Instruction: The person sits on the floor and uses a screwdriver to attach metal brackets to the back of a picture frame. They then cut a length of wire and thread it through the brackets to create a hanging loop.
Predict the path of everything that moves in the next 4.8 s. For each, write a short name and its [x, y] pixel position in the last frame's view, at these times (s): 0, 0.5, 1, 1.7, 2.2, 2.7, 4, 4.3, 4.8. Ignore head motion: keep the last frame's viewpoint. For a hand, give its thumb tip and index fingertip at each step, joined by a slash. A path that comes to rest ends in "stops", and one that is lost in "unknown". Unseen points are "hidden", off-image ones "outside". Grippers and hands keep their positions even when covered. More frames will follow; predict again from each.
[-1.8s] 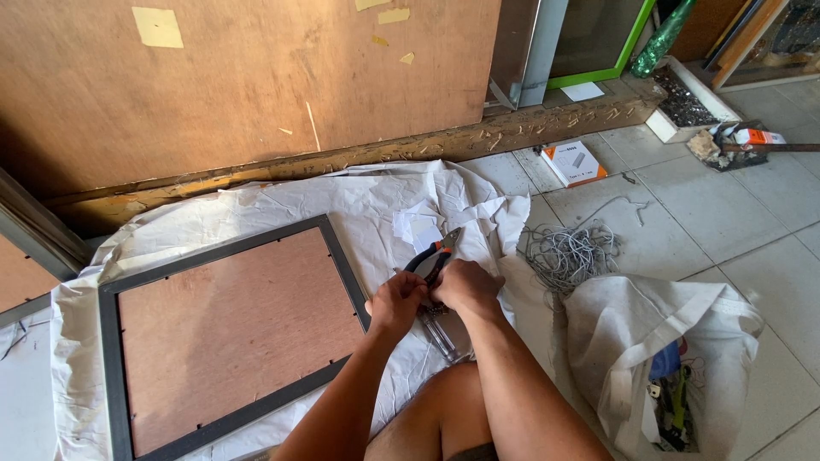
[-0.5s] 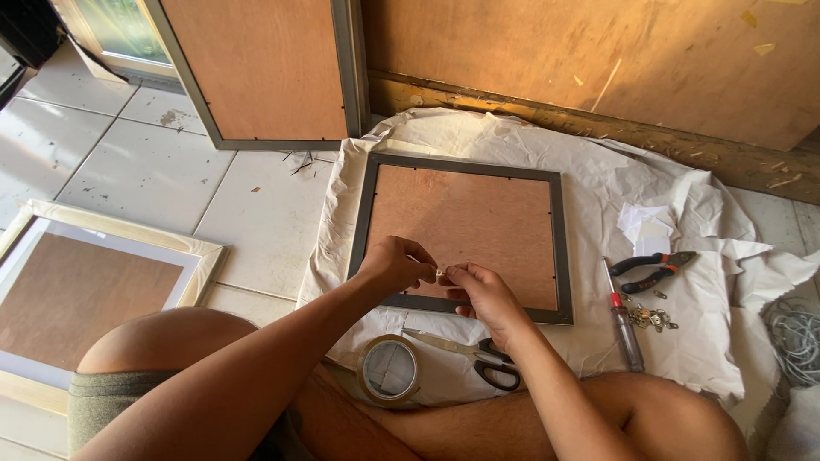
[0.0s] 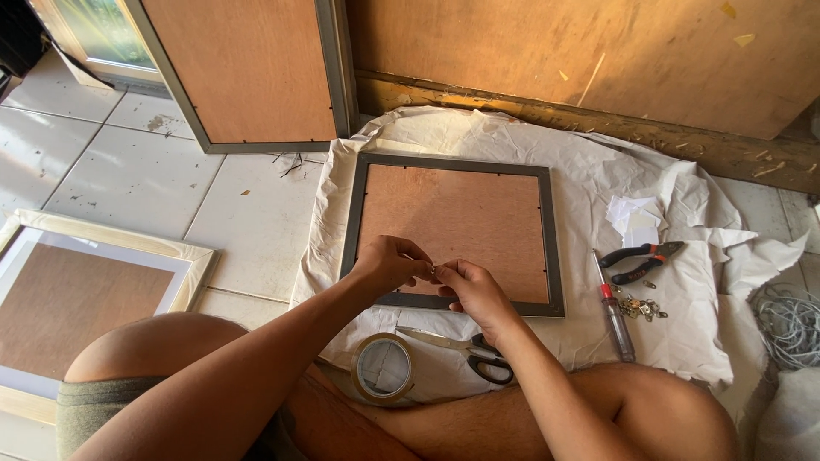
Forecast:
screwdriver with red collar: [612, 307] [612, 307] [612, 307] [612, 307] [612, 307] [612, 307] [595, 300] [568, 259] [467, 275]
small metal hanging bracket: [432, 269] [433, 273] [434, 272] [439, 272] [435, 273] [436, 273] [435, 272] [429, 280] [416, 292]
left hand: [426, 270]/[429, 264] [428, 277]/[432, 270] [428, 272]/[431, 265] [433, 272]/[436, 268] [427, 276]/[431, 269] [427, 275]/[431, 266] [430, 273]/[433, 267] [422, 282]/[425, 272] [410, 295]/[417, 288]
right hand: [435, 269]/[434, 273] [434, 270]/[434, 276] [442, 265]/[440, 268] [440, 271]/[441, 268] [440, 274]/[450, 259] [440, 273]/[451, 259] [585, 309]/[589, 292] [563, 254]/[566, 246] [483, 287]/[471, 266]

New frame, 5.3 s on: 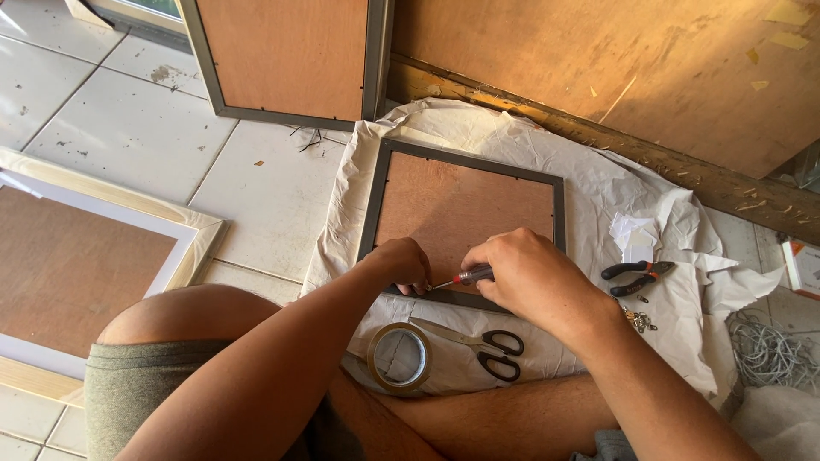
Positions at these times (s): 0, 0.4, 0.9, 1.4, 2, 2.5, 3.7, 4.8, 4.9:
screwdriver with red collar: [469, 277] [460, 277] [462, 279] [460, 279] [451, 283] [429, 292] [447, 297] [452, 300] [451, 304]
small metal hanging bracket: [428, 287] [427, 287] [429, 287] [428, 289] [422, 294] [413, 297] stops
left hand: [422, 289]/[430, 283] [422, 292]/[430, 284] [423, 292]/[431, 282] [420, 292]/[430, 283] [418, 292]/[430, 291] [420, 297]/[417, 294] [416, 299]/[425, 291] stops
right hand: [484, 282]/[469, 274] [475, 285]/[461, 273] [477, 288]/[461, 277] [473, 287]/[460, 276] [468, 288]/[453, 282] [436, 273]/[446, 279] [456, 276]/[476, 299] [463, 300]/[461, 295] [457, 290]/[479, 305]

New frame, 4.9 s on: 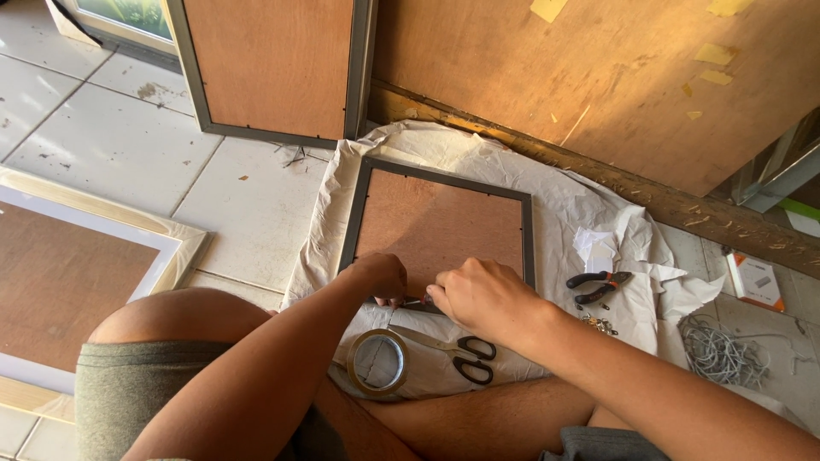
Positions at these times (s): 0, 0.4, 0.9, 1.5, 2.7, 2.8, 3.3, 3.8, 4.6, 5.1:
right hand: [433, 288]/[453, 303] [451, 309]/[436, 305] [465, 319]/[443, 310] [446, 304]/[430, 299] [442, 277]/[450, 284] [451, 303]/[429, 254] [442, 300]/[445, 265] [436, 284]/[447, 289] [443, 308]/[410, 310] [429, 295]/[412, 294]

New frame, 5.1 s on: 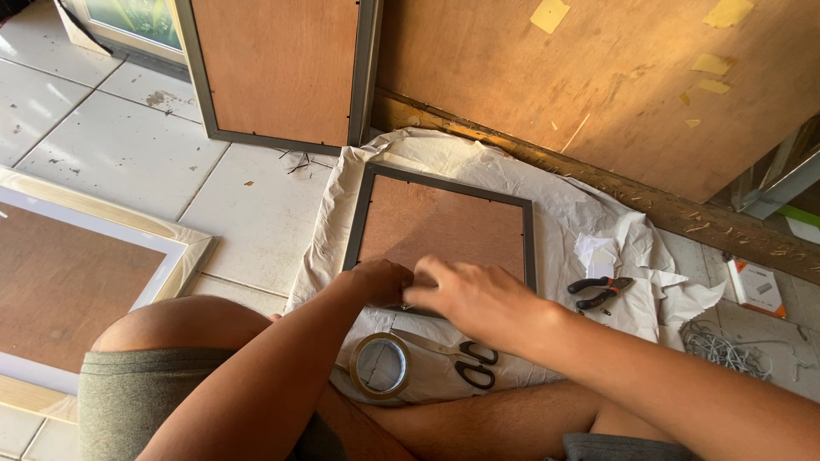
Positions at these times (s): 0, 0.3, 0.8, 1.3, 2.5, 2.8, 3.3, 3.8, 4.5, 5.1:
right hand: [432, 299]/[415, 298] [429, 313]/[440, 309] [439, 311]/[433, 306] [449, 304]/[437, 312] [440, 296]/[428, 309] [426, 301]/[458, 299] [424, 307]/[443, 309] [422, 320]/[432, 324] [431, 316]/[433, 318] [442, 320]/[434, 310]

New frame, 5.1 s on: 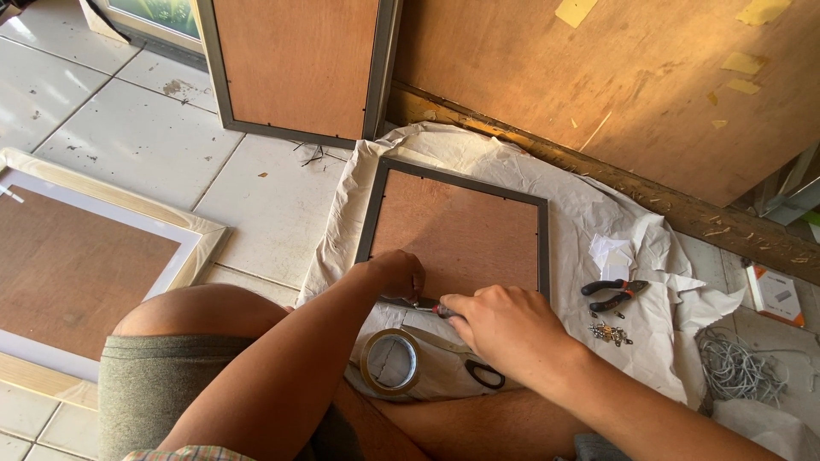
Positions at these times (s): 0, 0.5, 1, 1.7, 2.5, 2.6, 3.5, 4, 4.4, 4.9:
screwdriver with red collar: [446, 311] [422, 311] [408, 313] hidden hidden [416, 306] [406, 307] [413, 315] [419, 307] [408, 302]
left hand: [415, 303]/[419, 295] [412, 300]/[419, 295] [413, 293]/[413, 291] [414, 298]/[421, 292] [413, 289]/[421, 282] stops
right hand: [457, 318]/[448, 307] [440, 322]/[438, 312] [436, 336]/[426, 336] [429, 311]/[435, 319] [424, 320]/[396, 308] [441, 313]/[443, 315] [422, 322]/[412, 311] [439, 318]/[444, 324] [418, 312]/[436, 291] [406, 304]/[419, 321]

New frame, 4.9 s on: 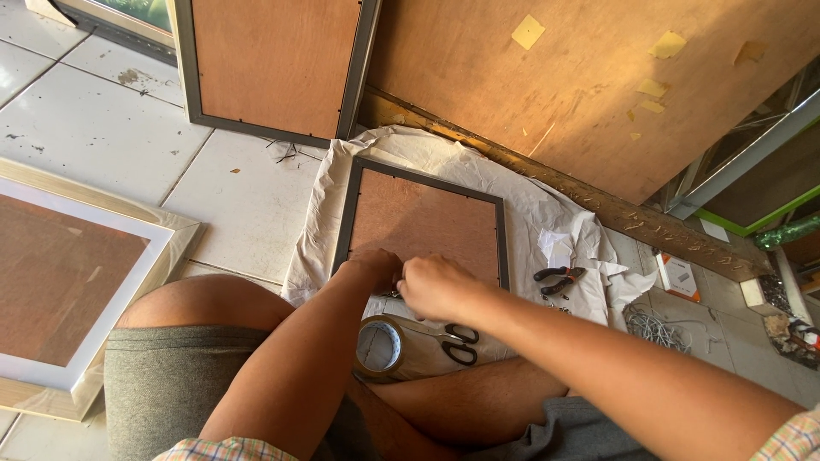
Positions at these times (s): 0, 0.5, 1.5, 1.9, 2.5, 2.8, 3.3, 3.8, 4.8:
screwdriver with red collar: [400, 288] [403, 306] [402, 294] [403, 298] [404, 304] [404, 291] [405, 291] [398, 304] [410, 299]
left hand: [390, 283]/[398, 285] [389, 285]/[399, 287] [387, 286]/[395, 281] [384, 282]/[390, 283] [385, 277]/[383, 272] stops
right hand: [399, 289]/[410, 305] [425, 316]/[425, 325] [400, 308]/[407, 304] [413, 313]/[409, 317] [423, 316]/[426, 325] [406, 278]/[410, 269] [410, 284]/[409, 268] [419, 319]/[418, 327] [428, 311]/[414, 299]

